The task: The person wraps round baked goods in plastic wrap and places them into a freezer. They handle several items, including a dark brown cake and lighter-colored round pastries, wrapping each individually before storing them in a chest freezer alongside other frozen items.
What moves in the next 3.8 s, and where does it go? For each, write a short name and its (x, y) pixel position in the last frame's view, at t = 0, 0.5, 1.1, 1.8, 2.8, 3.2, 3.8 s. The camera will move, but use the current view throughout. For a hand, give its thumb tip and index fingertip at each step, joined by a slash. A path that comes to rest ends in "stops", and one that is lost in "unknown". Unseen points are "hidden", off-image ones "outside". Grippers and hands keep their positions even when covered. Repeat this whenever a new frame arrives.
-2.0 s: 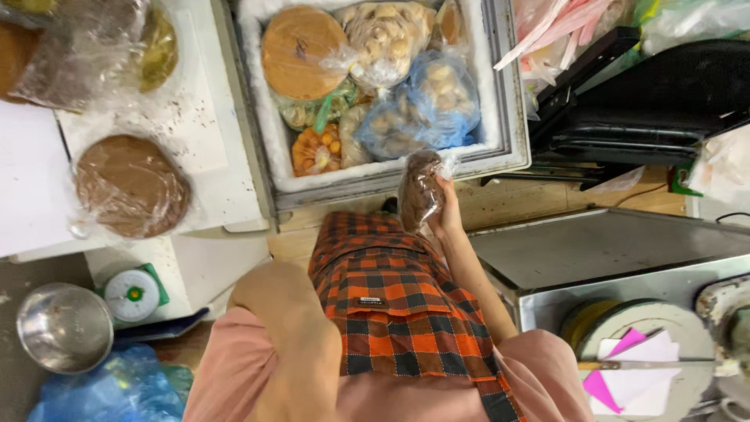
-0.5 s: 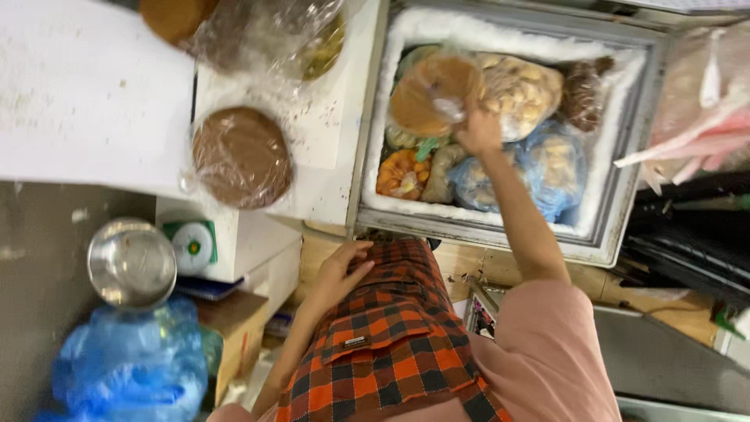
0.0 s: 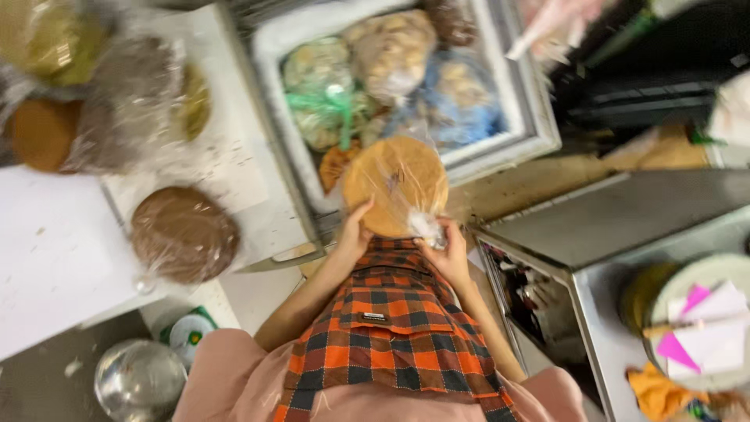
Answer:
golden round cake in marked, tied bag: (395, 185) (522, 211) (593, 222) (591, 145) (529, 155) stops
large green knotted bag of food: (321, 91) (321, 91) (321, 91) (321, 91) (321, 91) (321, 91) (311, 103)
left hand: (371, 203)/(370, 201) (462, 212)/(447, 197) (510, 211)/(501, 198) (531, 138)/(523, 135) (401, 185)/(401, 184) (342, 212)/(344, 209) (345, 143)/(317, 121)
right hand: (422, 241)/(435, 220) (538, 262)/(539, 251) (554, 278)/(551, 270) (551, 272)/(547, 263) (496, 251)/(491, 242) (454, 259)/(450, 249) (438, 255)/(439, 245)

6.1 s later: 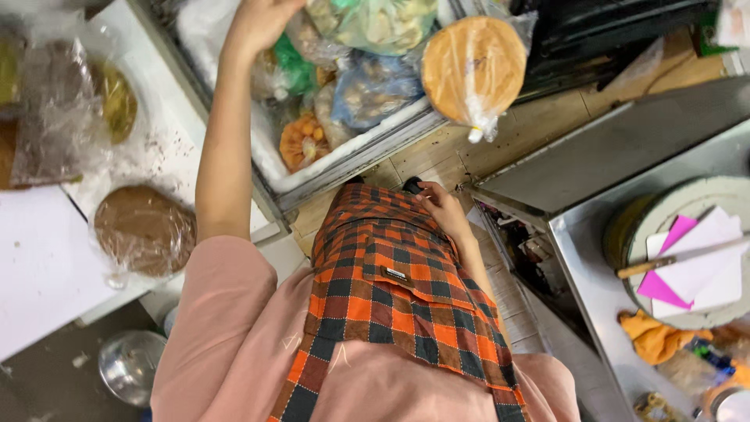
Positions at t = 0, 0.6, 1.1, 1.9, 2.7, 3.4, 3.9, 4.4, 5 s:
large green knotted bag of food: (369, 20) outside stops
yellow-green round cake in plastic: (267, 75) (267, 75) (267, 75) (267, 60) (442, 146) (410, 164) (411, 154) (407, 146) (412, 137)
golden round cake in loose clear bag: hidden hidden hidden hidden hidden hidden hidden (282, 89) (194, 178)
left hand: (294, 10)/(287, 15) (297, 119)/(296, 127) (259, 59)/(277, 72) (265, 83)/(276, 83) (328, 96)/(323, 89) (347, 67)/(331, 54) (339, 76)/(327, 66) (282, 90)/(267, 69) (180, 218)/(173, 197)
right hand: (419, 199)/(420, 185) (401, 206)/(401, 195) (399, 205)/(404, 200) (400, 192)/(404, 180) (430, 158)/(446, 142) (413, 162)/(422, 158) (413, 159)/(419, 154) (413, 160)/(418, 152) (416, 150)/(422, 144)

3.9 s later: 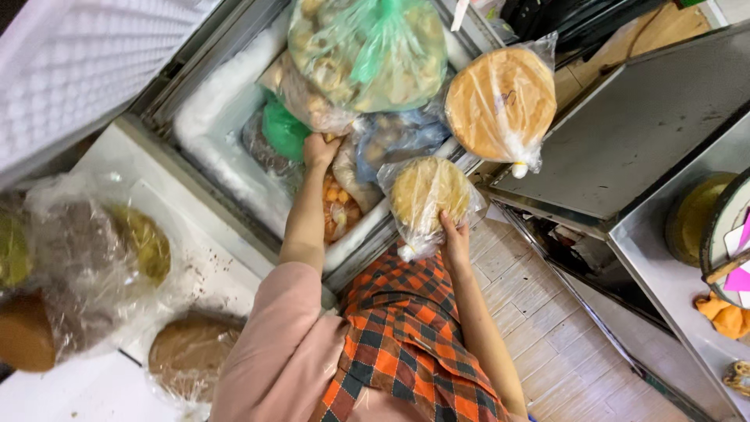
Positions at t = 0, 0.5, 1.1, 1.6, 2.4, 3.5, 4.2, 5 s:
yellow-green round cake in plastic: (430, 197) (425, 191) (429, 183) (428, 181) (504, 207) (506, 218) (409, 184) (323, 116)
golden round cake in loose clear bag: hidden (298, 179) (246, 305) (294, 307) (283, 147) (277, 137) (285, 142) (285, 142)
left hand: (341, 139)/(325, 132) (297, 181)/(277, 165) (245, 361)/(228, 337) (291, 343)/(263, 343) (275, 164)/(243, 164) (325, 133)/(307, 127) (385, 202)/(389, 194) (368, 164)/(386, 160)
right hand: (445, 215)/(447, 204) (445, 215)/(445, 202) (445, 204)/(447, 192) (445, 199)/(444, 188) (511, 231)/(525, 221) (514, 240)/(524, 230) (485, 193)/(476, 181) (510, 224)/(503, 218)

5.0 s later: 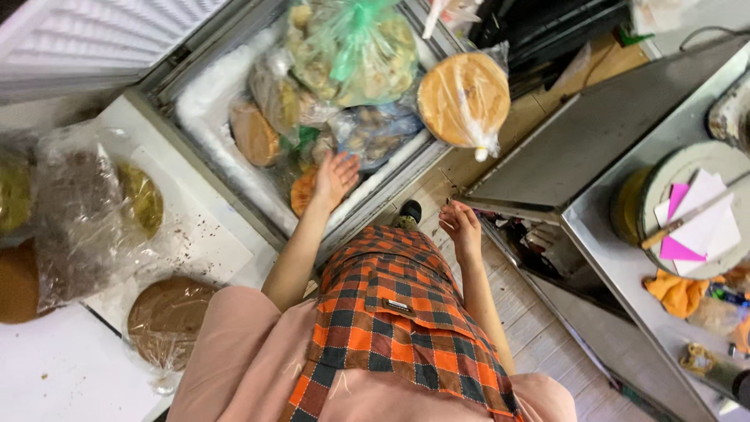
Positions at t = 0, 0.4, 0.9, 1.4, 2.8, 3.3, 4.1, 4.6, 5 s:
golden round cake in marked, tied bag: (464, 98) (464, 98) (449, 97) (479, 108) stops
golden round cake in loose clear bag: (253, 132) (253, 132) (253, 132) (253, 132) (311, 152) (403, 190) (403, 213) (233, 350) (230, 366)
left hand: (325, 153)/(345, 152) (349, 170)/(362, 171) (356, 196)/(365, 194) (360, 208)/(367, 204) (318, 248)/(309, 240) (394, 218)/(370, 194) (379, 246)/(377, 232) (246, 384)/(243, 376) (287, 351)/(256, 366)
right hand: (459, 208)/(454, 204) (481, 172)/(469, 171) (467, 130)/(460, 129) (481, 149)/(453, 154) (342, 138)/(345, 122) (445, 176)/(439, 151) (441, 178)/(424, 169) (369, 252)/(365, 251) (342, 194)/(343, 179)

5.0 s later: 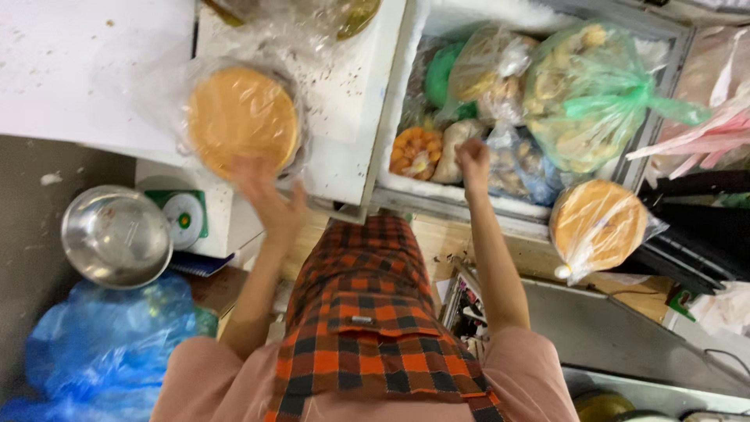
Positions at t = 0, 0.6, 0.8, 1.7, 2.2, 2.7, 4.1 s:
yellow-green round cake in plastic: (483, 68) (447, 62) (448, 62) (429, 84) stops
bag of small orange pieces: (416, 152) (416, 152) (416, 152) (497, 147) (498, 125) (430, 48) (430, 48)
tan round cake with yellow edge in plastic: hidden hidden hidden (428, 155) (428, 155) (428, 143) (467, 129)
left hand: (302, 182)/(273, 159) (393, 196)/(391, 173) (393, 196)/(390, 172) (385, 208)/(382, 188) (389, 209)/(384, 187) (395, 202)/(387, 178) (384, 195)/(374, 182)
right hand: (460, 144)/(470, 137) (442, 67)/(475, 58) (431, 98)/(463, 74) (523, 158)/(525, 154) (517, 114)/(524, 104) (433, 127)/(434, 125) (486, 138)/(510, 109)

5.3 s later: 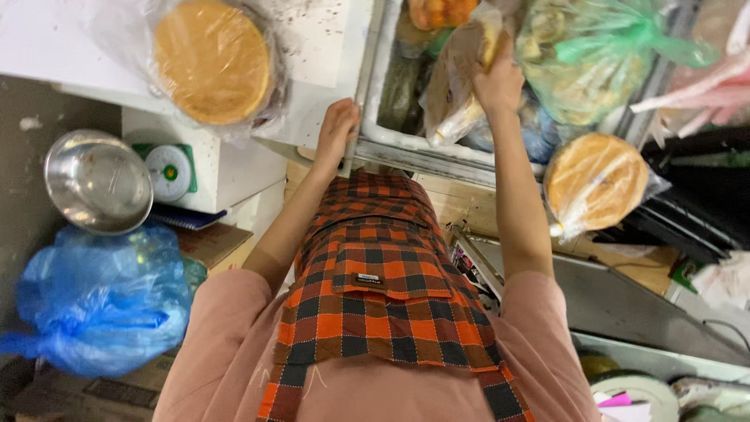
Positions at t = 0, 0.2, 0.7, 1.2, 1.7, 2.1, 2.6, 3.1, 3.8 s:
golden round cake in loose clear bag: (212, 61) (212, 61) (212, 61) (189, 47) (392, 74) (427, 53) (424, 58) (410, 72) (410, 72)
tan round cake with yellow edge in plastic: (462, 77) (452, 78) (429, 68) (386, 79) hidden hidden hidden hidden hidden
dark brown round cake in plastic: hidden hidden hidden hidden (197, 46) (197, 46) (197, 46) (212, 15) (256, 56)
left hand: (357, 107)/(352, 98) (345, 135)/(343, 126) (308, 164)/(295, 153) (180, 70)/(139, 68) (342, 135)/(303, 91) (373, 156)/(353, 123) (275, 146)/(255, 132) (193, 60)/(173, 68) (241, 98)/(231, 78)
right hand: (477, 65)/(504, 37) (455, 53)/(470, 29) (419, 68)/(435, 51) (262, 54)/(276, 34) (422, 71)/(424, 59) (446, 33)/(470, 12) (426, 62)/(462, 19) (376, 28)/(375, 26) (347, 88)/(333, 82)

